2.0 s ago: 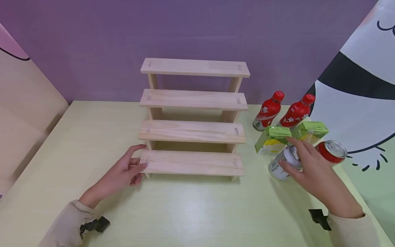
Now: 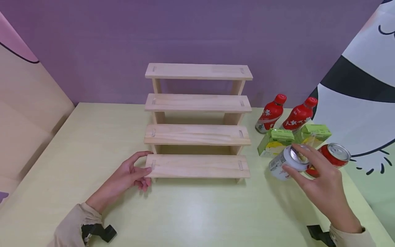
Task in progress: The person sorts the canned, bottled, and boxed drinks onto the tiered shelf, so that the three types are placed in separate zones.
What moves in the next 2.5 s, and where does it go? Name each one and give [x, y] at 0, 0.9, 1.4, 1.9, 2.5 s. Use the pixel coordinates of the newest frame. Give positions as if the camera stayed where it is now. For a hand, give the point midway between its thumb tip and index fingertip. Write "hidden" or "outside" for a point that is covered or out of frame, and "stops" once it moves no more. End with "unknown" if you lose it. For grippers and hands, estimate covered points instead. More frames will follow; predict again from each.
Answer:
white soda can: [288, 163] [276, 152] [265, 146] [258, 137] [237, 120]
right hand: [292, 156] [280, 150] [270, 146] [262, 136] [242, 116]

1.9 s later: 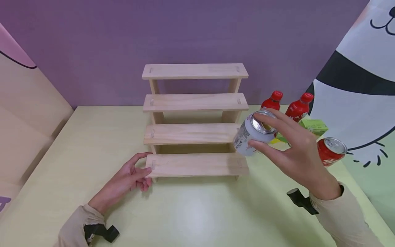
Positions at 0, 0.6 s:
white soda can: [254, 133] [234, 117]
right hand: [259, 133] [238, 114]

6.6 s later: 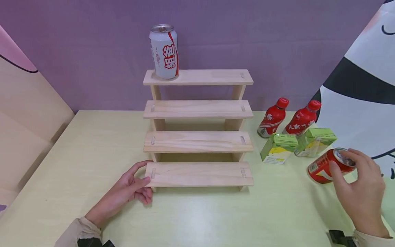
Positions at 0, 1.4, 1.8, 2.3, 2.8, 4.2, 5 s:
red cola can: [329, 166] [331, 165] [330, 165] [323, 166] [315, 164] [313, 151] [305, 142]
right hand: [341, 156] [337, 156] [337, 157] [327, 156] [319, 156] [319, 146] [309, 135]

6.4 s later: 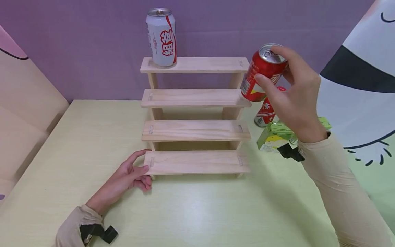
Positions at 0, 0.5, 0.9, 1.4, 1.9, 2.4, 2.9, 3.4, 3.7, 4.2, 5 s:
red cola can: [262, 73] [245, 49] [236, 40] [232, 39] stops
right hand: [268, 66] [252, 39] [239, 28] [236, 28] [252, 31] [265, 52] [272, 89] [283, 107] [290, 110] [294, 113] [277, 126]

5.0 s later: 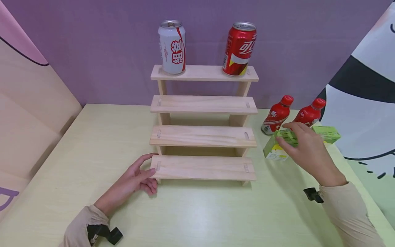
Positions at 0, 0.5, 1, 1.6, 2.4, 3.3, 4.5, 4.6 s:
green juice carton: [279, 145] [277, 145] [277, 144] [276, 145] [276, 145] [277, 136] [263, 124] [260, 123]
right hand: [284, 133] [281, 136] [282, 135] [282, 137] [283, 137] [287, 129] [275, 115] [271, 114]

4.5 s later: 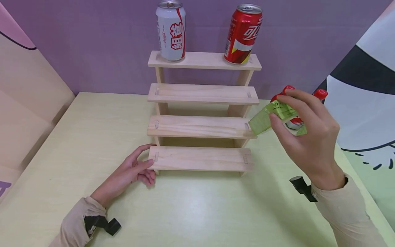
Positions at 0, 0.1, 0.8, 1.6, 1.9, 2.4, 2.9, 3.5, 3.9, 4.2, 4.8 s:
green juice carton: [272, 116] [268, 115] [245, 100] [210, 81] [203, 76] [193, 76] [186, 76] [184, 76] [189, 75] stops
right hand: [280, 107] [276, 105] [250, 90] [212, 66] [203, 61] [193, 60] [185, 61] [186, 68] [202, 71] [213, 79] [238, 100]

